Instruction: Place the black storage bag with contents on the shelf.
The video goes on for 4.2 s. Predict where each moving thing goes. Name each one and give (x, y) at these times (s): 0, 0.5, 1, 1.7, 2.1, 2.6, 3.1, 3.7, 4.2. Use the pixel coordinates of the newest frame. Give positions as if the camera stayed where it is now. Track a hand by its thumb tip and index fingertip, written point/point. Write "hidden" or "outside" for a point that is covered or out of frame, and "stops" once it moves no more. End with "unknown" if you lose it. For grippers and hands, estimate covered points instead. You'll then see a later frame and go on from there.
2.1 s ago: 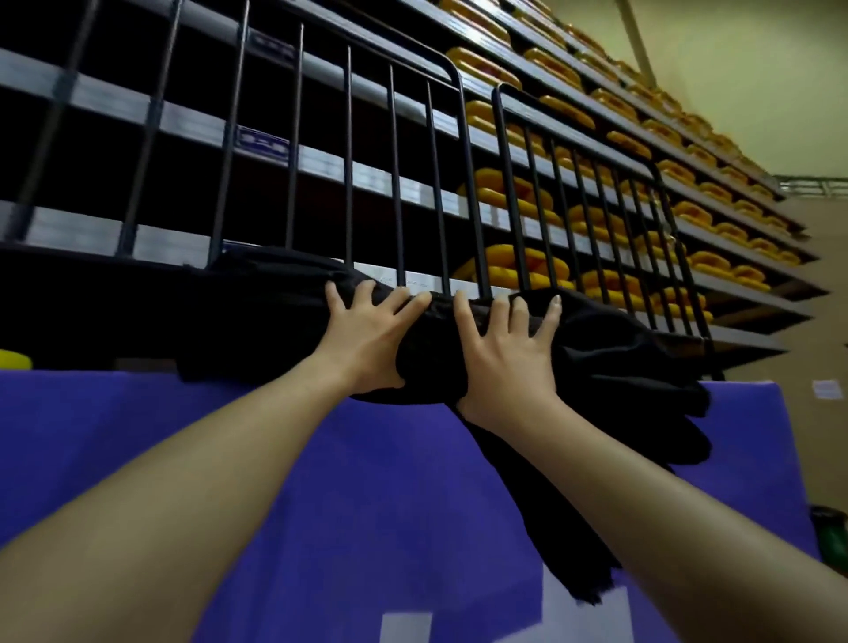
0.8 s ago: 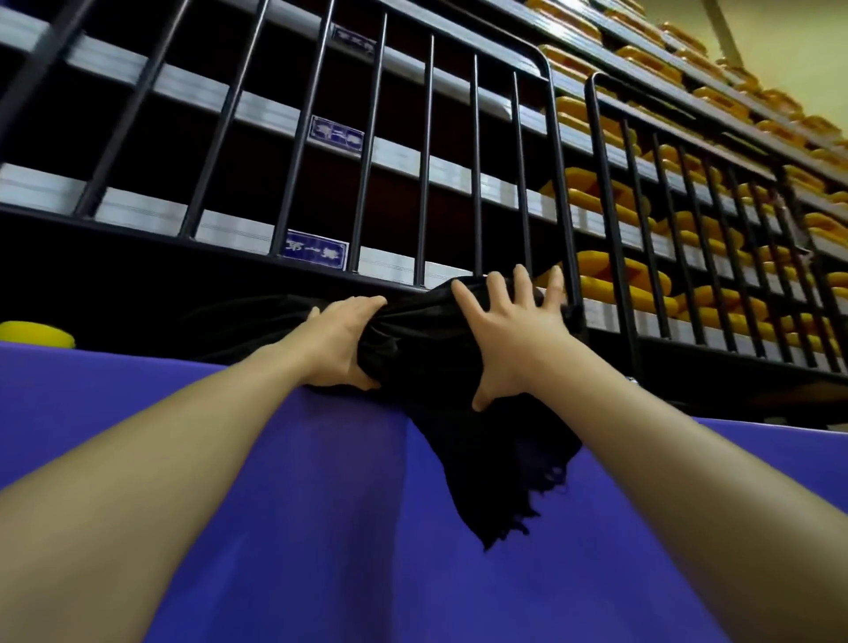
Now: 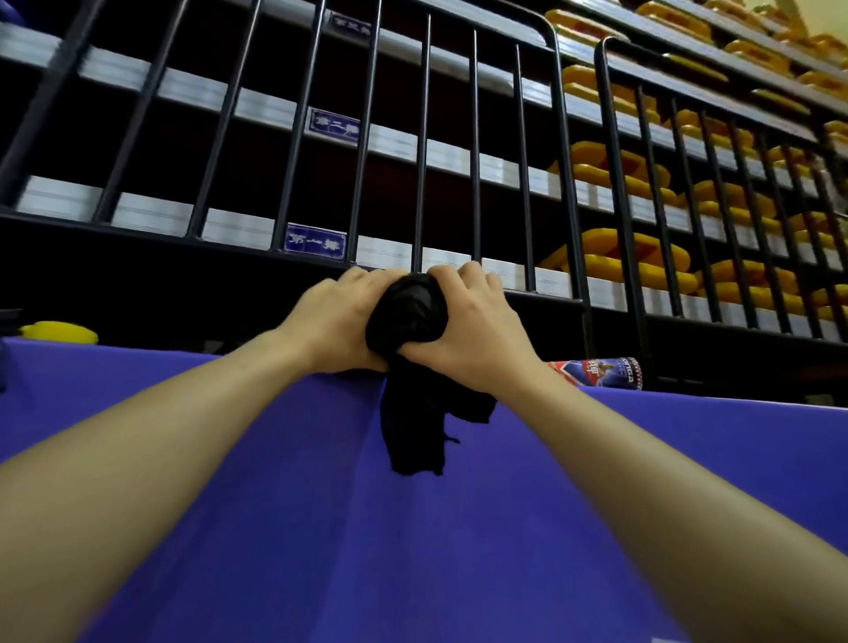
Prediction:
bundle of black storage bags: (411, 338) (272, 354) (269, 371) (216, 352) (205, 352) hidden hidden hidden hidden
left hand: (391, 360)/(407, 267) (248, 341)/(281, 275) (282, 320)/(289, 296) (196, 332)/(208, 302) (247, 370)/(248, 357) outside outside unknown
right hand: (397, 342)/(425, 273) (267, 320)/(298, 275) (280, 344)/(308, 300) (231, 334)/(234, 302) (307, 373)/(306, 359) outside unknown

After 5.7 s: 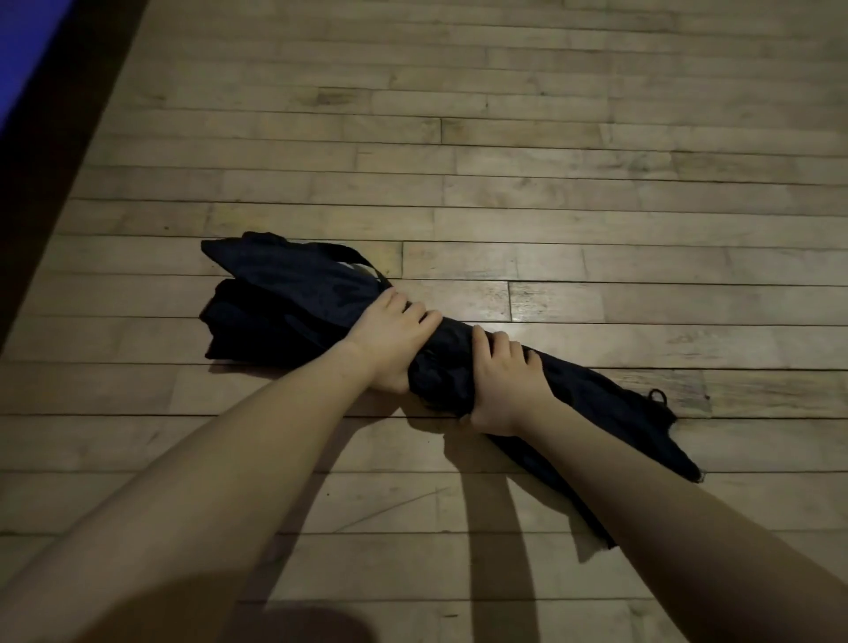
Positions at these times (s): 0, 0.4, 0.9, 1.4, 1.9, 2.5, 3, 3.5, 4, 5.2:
left hand: (424, 374)/(434, 311) (419, 388)/(419, 328) (288, 319)/(300, 125) unknown
right hand: (454, 414)/(474, 323) (462, 401)/(466, 337) (518, 312)/(463, 108) unknown

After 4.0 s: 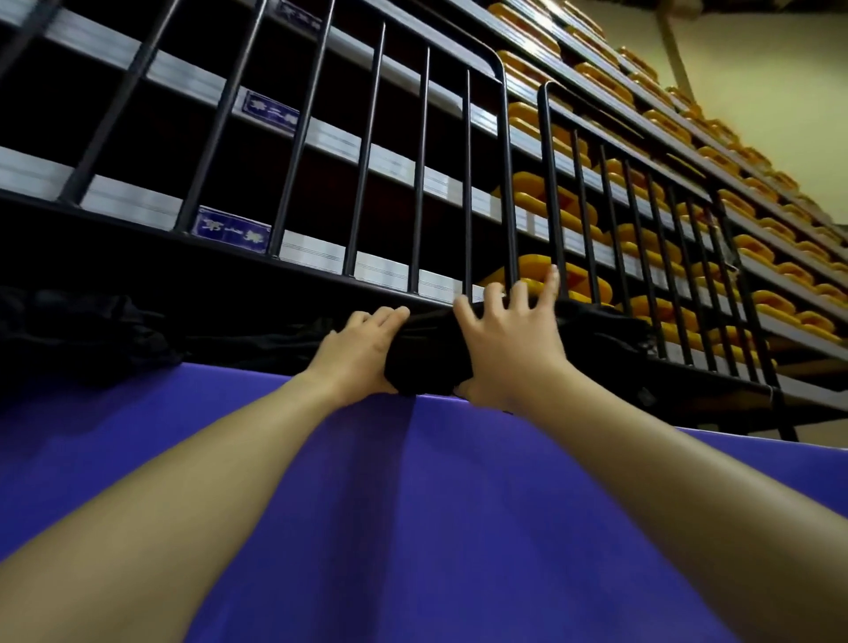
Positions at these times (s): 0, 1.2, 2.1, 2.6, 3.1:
bundle of black storage bags with drawstring: (427, 351) (424, 394) (340, 383) (262, 379) (267, 388)
left hand: (402, 385)/(403, 305) (372, 391)/(383, 325) (318, 362)/(317, 313) (225, 350)/(254, 308) (246, 362)/(254, 320)
right hand: (458, 381)/(463, 292) (408, 319)/(444, 311) (347, 339)/(367, 309) (269, 339)/(276, 324) (279, 368)/(280, 332)

